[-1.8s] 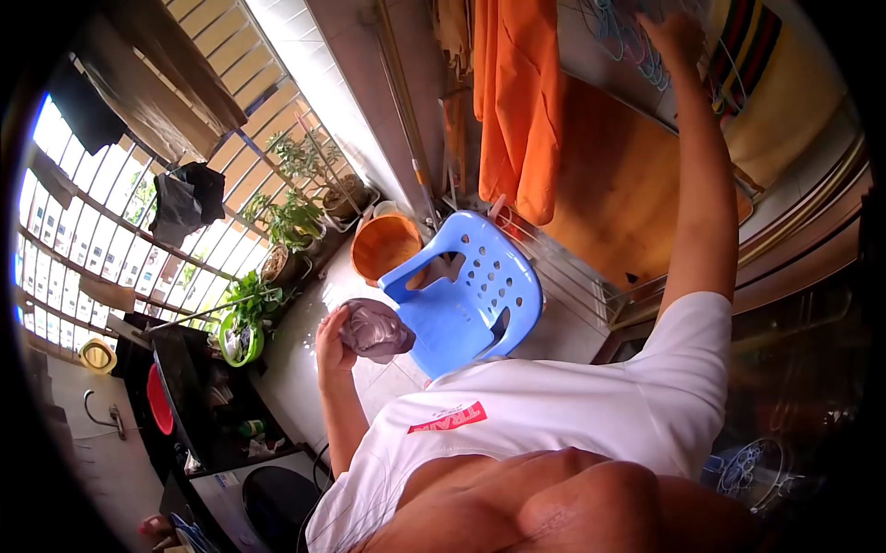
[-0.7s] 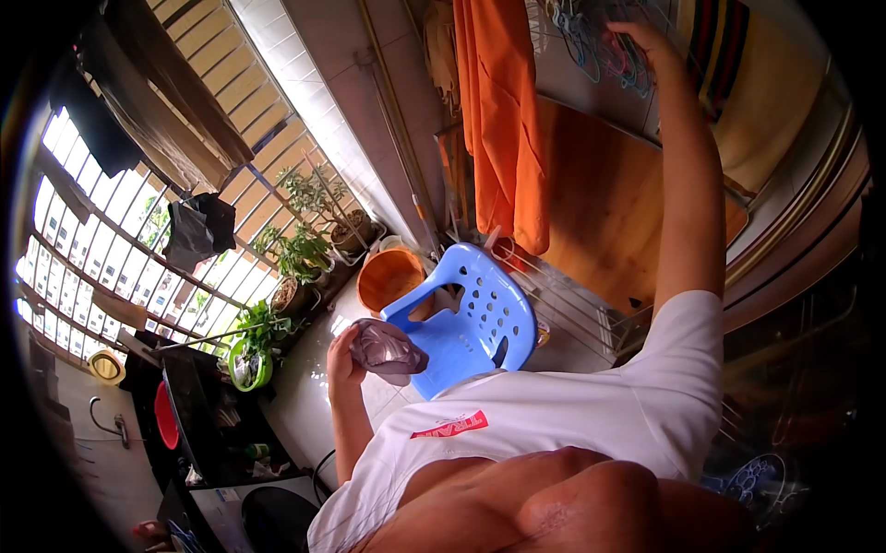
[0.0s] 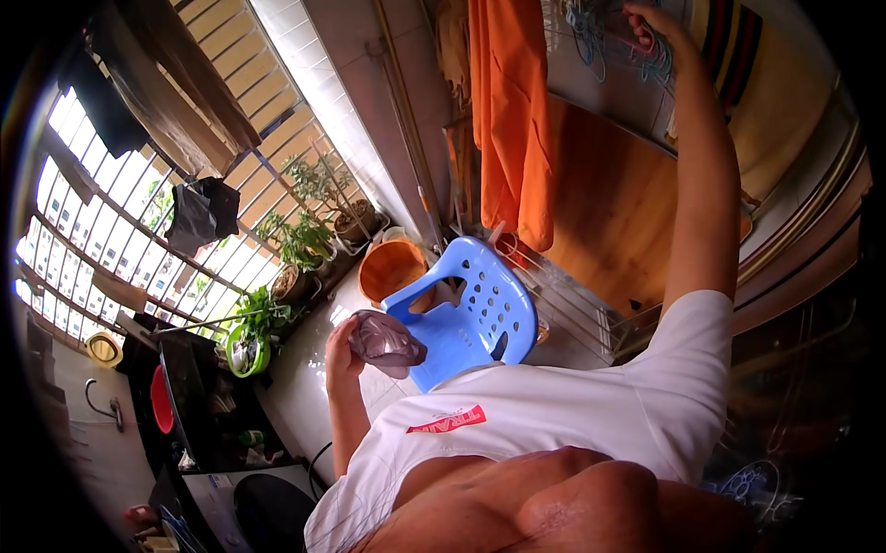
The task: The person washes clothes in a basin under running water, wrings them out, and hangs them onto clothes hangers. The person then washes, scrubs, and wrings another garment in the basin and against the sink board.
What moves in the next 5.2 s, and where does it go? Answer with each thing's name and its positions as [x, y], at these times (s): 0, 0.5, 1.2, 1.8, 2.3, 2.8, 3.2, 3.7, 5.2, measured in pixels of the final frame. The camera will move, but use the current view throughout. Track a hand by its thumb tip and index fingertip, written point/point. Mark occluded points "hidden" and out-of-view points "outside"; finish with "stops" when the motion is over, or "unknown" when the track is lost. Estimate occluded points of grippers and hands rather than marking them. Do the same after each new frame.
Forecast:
mauve underwear: [386, 343] [399, 341] [401, 350] [360, 376] [308, 398] [317, 425] [334, 414] [323, 399] [174, 364]
bunch of colored wire hangers: [651, 58] [677, 101] [683, 195] [605, 272] [442, 351] [448, 353] [460, 354] [452, 357] [452, 357]
light blue wire hanger: hidden hidden hidden hidden hidden hidden hidden [429, 332] [153, 349]
left hand: [352, 319]/[365, 317] [368, 314]/[380, 313] [374, 324]/[388, 325] [323, 355]/[335, 356] [281, 385]/[287, 385] [291, 412]/[299, 412] [304, 410]/[310, 408] [293, 399]/[299, 399] [136, 378]/[135, 380]
right hand: [620, 6]/[620, 14] [652, 41]/[647, 49] [693, 196]/[686, 193] [614, 286]/[610, 285] [450, 376]/[454, 376] [456, 376]/[460, 373] [467, 374]/[475, 373] [443, 342]/[432, 336] [199, 331]/[194, 330]

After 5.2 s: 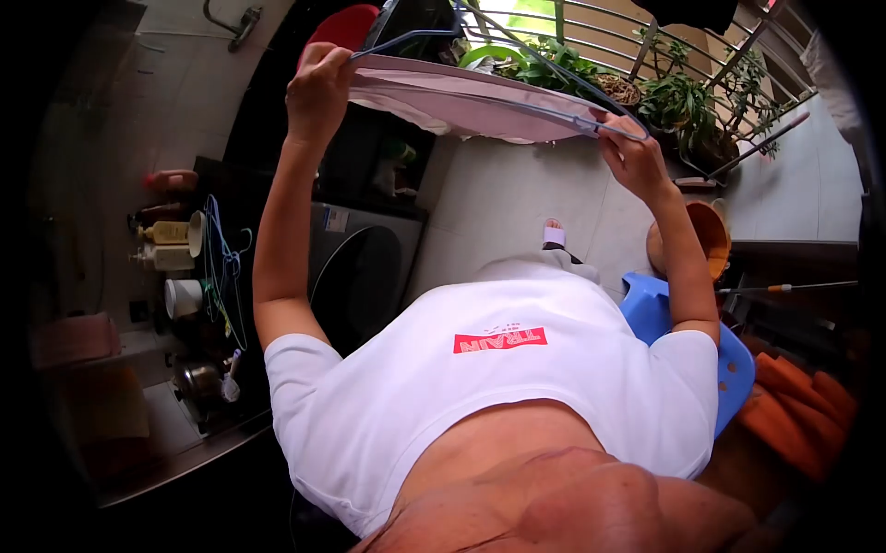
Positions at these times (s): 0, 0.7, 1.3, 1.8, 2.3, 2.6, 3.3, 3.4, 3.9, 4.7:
mauve underwear: [478, 105] [438, 3] outside outside outside outside outside outside outside hidden
light blue wire hanger: [478, 62] outside outside outside outside outside outside outside outside hidden
pale yellow-green underwear: hidden hidden [363, 51] [363, 51] [363, 51] [363, 51] [363, 51] [363, 51] [363, 51] [344, 68]
left hand: [352, 62]/[346, 60] outside outside outside outside outside [419, 23]/[424, 30] [397, 30]/[402, 35] [318, 74]/[323, 78] [327, 72]/[339, 79]
right hand: [603, 144]/[602, 136] outside outside outside outside outside outside outside [386, 10]/[384, 8] [335, 63]/[333, 67]

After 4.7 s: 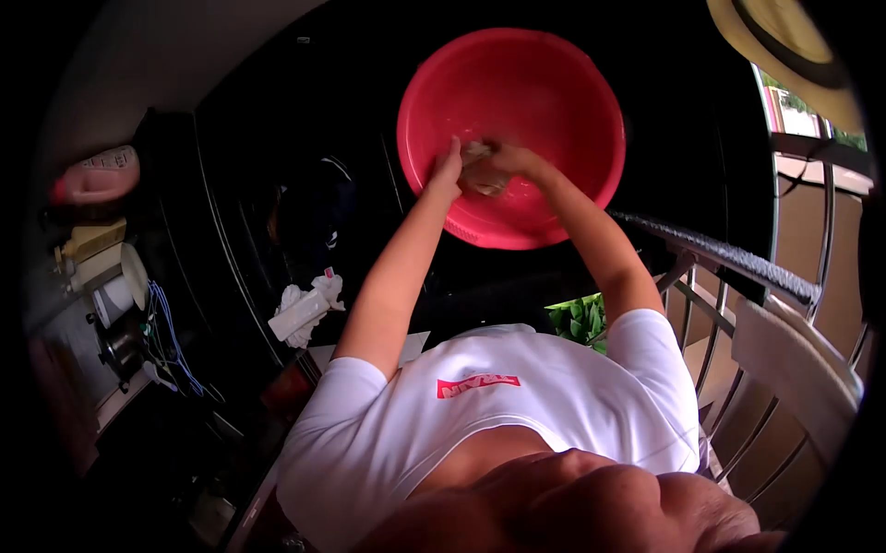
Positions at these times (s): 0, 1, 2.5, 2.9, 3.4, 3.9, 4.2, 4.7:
pale yellow-green underwear: [482, 169] [474, 155] [465, 136] [499, 139] [461, 137] [498, 161] [472, 147] [505, 136]
left hand: [460, 135]/[462, 149] [433, 141]/[476, 133] [470, 118]/[467, 120] [487, 149]/[470, 120] [450, 122]/[473, 126] [475, 139]/[470, 144] [474, 142]/[482, 146] [477, 132]/[479, 129]
right hand: [478, 164]/[472, 148] [437, 175]/[445, 169] [480, 150]/[481, 132] [500, 138]/[510, 107] [452, 144]/[459, 139] [511, 133]/[519, 129] [467, 156]/[474, 155] [552, 85]/[541, 100]

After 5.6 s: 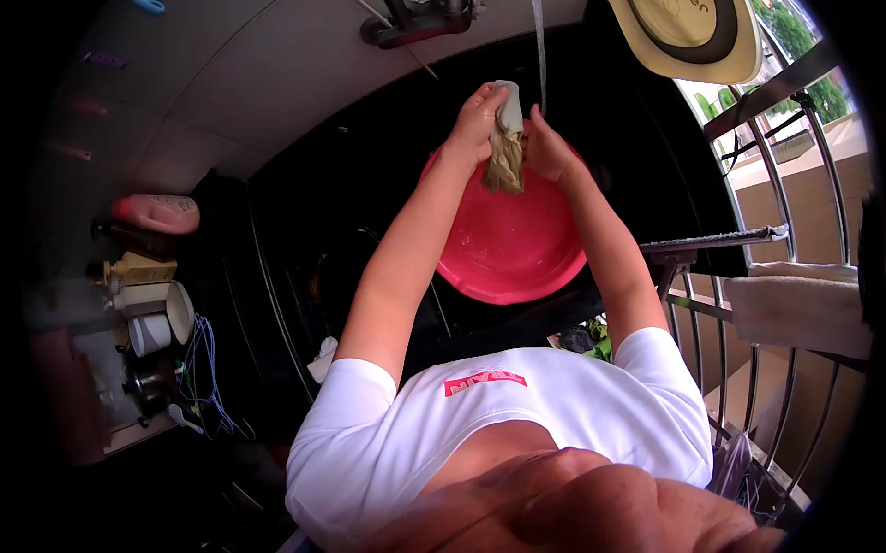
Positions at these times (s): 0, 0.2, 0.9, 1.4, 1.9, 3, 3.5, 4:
pale yellow-green underwear: [505, 138] [539, 131] [519, 171] [550, 115] [555, 115] [554, 81] [526, 92] [485, 136]
left hand: [503, 90]/[507, 91] [513, 90]/[522, 93] [513, 123]/[522, 135] [526, 71]/[530, 78] [534, 76]/[538, 83] [523, 68]/[518, 64] [449, 20]/outside [481, 133]/[503, 149]
right hand: [530, 104]/[506, 120] [565, 89]/[559, 100] [530, 111]/[529, 126] [572, 82]/[569, 81] [570, 72]/[568, 78] [562, 17]/[560, 15] [540, 5]/[542, 3] [474, 87]/[469, 81]

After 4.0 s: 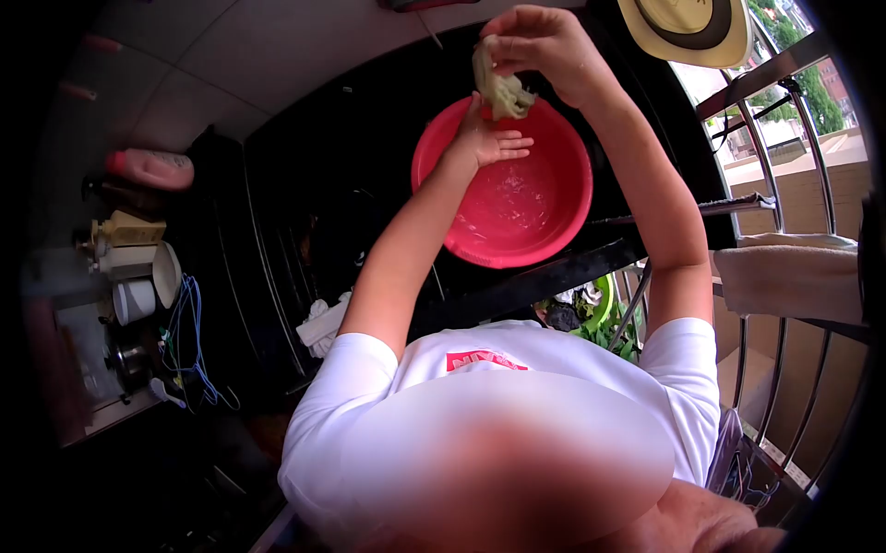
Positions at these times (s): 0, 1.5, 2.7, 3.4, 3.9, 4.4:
pale yellow-green underwear: [501, 83] [466, 177] [459, 158] [457, 184] [468, 185] [453, 196]
left hand: [486, 96]/[505, 115] [480, 190]/[488, 189] [483, 171]/[468, 167] [458, 170]/[484, 181] [490, 191]/[482, 182] [477, 222]/[459, 217]
right hand: [496, 38]/[490, 34] [435, 164]/[432, 155] [450, 121]/[453, 116] [503, 100]/[454, 88] [436, 128]/[428, 141] [485, 167]/[471, 180]

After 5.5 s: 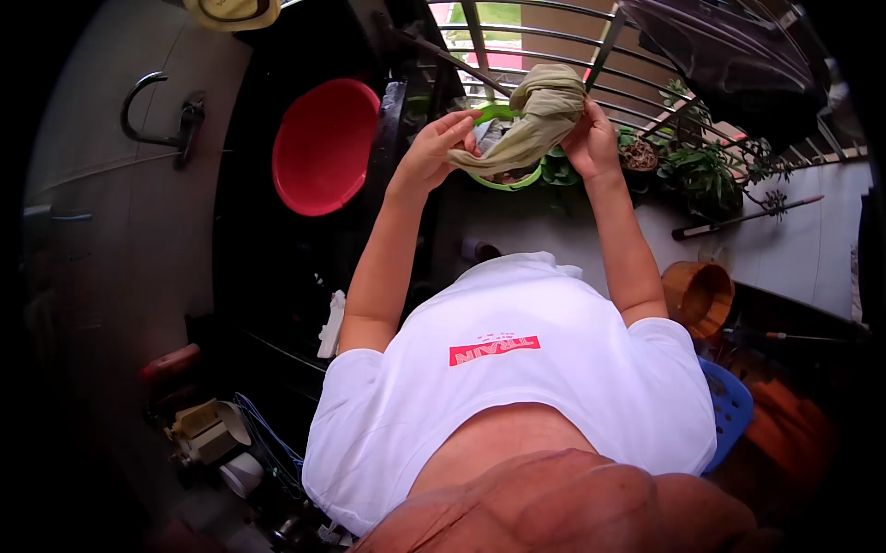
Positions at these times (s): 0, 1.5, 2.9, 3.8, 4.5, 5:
light blue wire hanger: hidden hidden hidden hidden [668, 433] [690, 450]
pale yellow-green underwear: [530, 122] [725, 256] [731, 230] [691, 345] [655, 358] [663, 361]
left hand: [467, 117]/[483, 117] [679, 158]/[692, 150] [809, 189]/[811, 190] [723, 289]/[718, 287] [660, 350]/[655, 347] [673, 342]/[670, 342]
right hand: [584, 97]/[561, 82] [780, 298]/[781, 274] [731, 277]/[741, 270] [694, 387]/[691, 381] [656, 452]/[651, 459] [696, 478]/[694, 475]

